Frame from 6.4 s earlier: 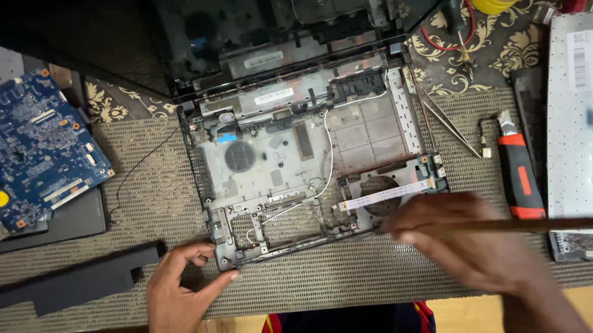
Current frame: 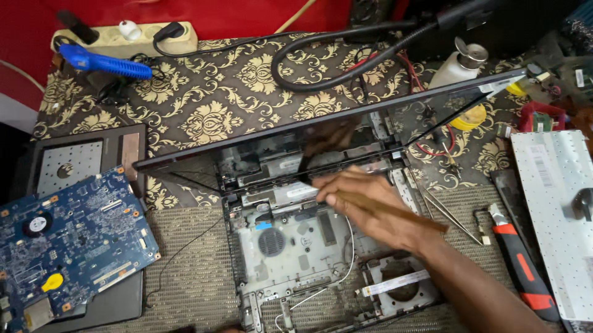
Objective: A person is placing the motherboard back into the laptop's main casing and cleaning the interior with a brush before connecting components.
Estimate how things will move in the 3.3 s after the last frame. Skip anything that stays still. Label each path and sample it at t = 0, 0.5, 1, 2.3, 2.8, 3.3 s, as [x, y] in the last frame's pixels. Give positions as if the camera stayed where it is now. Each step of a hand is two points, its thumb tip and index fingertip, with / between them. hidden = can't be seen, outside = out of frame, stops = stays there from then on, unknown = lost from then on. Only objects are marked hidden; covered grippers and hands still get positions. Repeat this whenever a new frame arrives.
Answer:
wooden-handled brush: [380, 206] [398, 197] [373, 280] [353, 278] [354, 282] [372, 292]
right hand: [331, 200]/[322, 206] [342, 200]/[327, 206] [336, 249]/[325, 228] [349, 250]/[335, 247] [365, 272]/[359, 254] [352, 263]/[343, 252]

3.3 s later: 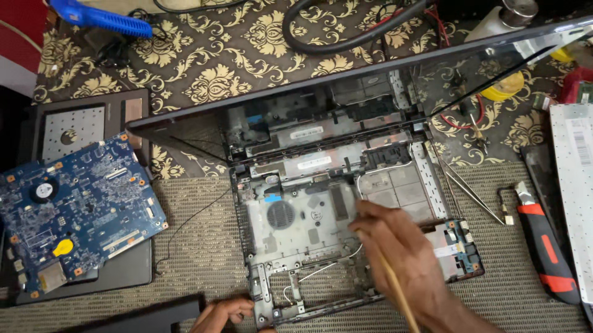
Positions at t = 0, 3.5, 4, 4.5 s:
wooden-handled brush: [385, 265] [488, 203] stops
dark green-handled screwdriver: hidden outside [592, 239] [546, 252]
right hand: [364, 234]/[354, 223] outside [573, 254]/outside [538, 241]/[543, 205]

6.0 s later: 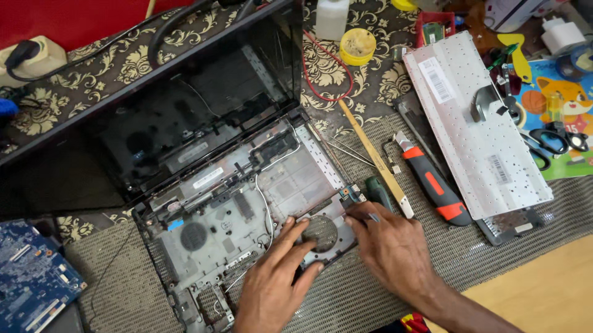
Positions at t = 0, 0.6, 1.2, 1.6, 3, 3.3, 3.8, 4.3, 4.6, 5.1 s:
small blue USB board with ribbon cable: [352, 201] [352, 201] [352, 201] [352, 201] [352, 201] [352, 201] [352, 201] [352, 201] [352, 201] [365, 208]
left hand: [322, 270]/[316, 248] [316, 248]/[318, 220] [331, 234]/[352, 222] [334, 225]/[347, 225] [336, 235]/[340, 211] [335, 236]/[337, 210] [334, 237]/[334, 210] [332, 230]/[339, 208] [344, 203]/[349, 186] [348, 196]/[348, 188]
right hand: [350, 224]/[354, 222] [342, 246]/[344, 229] [362, 254]/[360, 252] [360, 253]/[362, 254] [350, 220]/[360, 226] [357, 226]/[358, 220] [354, 217]/[373, 230] [356, 218]/[374, 227] [359, 233]/[373, 232] [389, 217]/[386, 202]

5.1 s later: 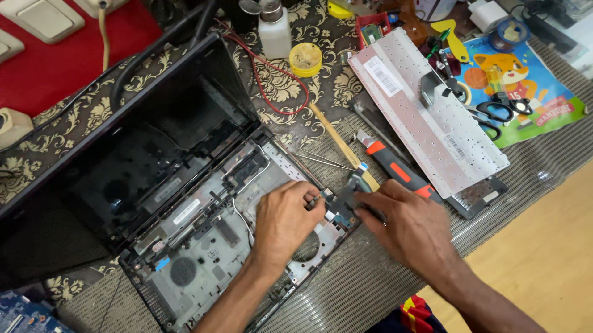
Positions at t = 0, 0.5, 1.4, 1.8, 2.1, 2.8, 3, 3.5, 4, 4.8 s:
left hand: [320, 203]/[319, 196] [318, 202]/[317, 199] [324, 209]/[317, 202] [325, 211]/[318, 202] [326, 210]/[320, 200] [323, 211]/[319, 202] [325, 210]/[319, 201] [327, 210]/[316, 210] [320, 207]/[316, 205] [319, 202]/[314, 203]
right hand: [360, 216]/[356, 202] [346, 231]/[354, 216] [345, 222]/[345, 205] [330, 203]/[338, 200] [333, 209]/[349, 207] [321, 210]/[335, 200] [326, 205]/[338, 198] [324, 199]/[335, 191] [352, 234]/[351, 229] [339, 238]/[342, 232]

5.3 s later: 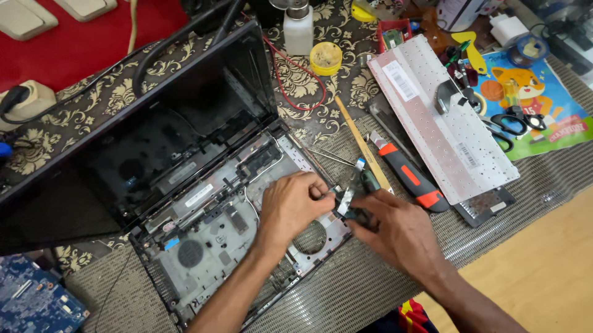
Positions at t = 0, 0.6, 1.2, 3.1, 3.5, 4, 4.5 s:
wooden-handled brush: [368, 154] [368, 154] [368, 154] hidden [266, 309] outside [292, 313]
small blue USB board with ribbon cable: [347, 203] [341, 296] [262, 275] [238, 298] [246, 309] outside outside
left hand: [329, 203]/[325, 202] [229, 250]/[233, 244] [240, 286]/[237, 279] [229, 308]/[228, 284] [239, 320]/[236, 301] outside outside
right hand: [350, 228]/[352, 210] [321, 293]/[319, 284] [282, 287]/[272, 273] unknown

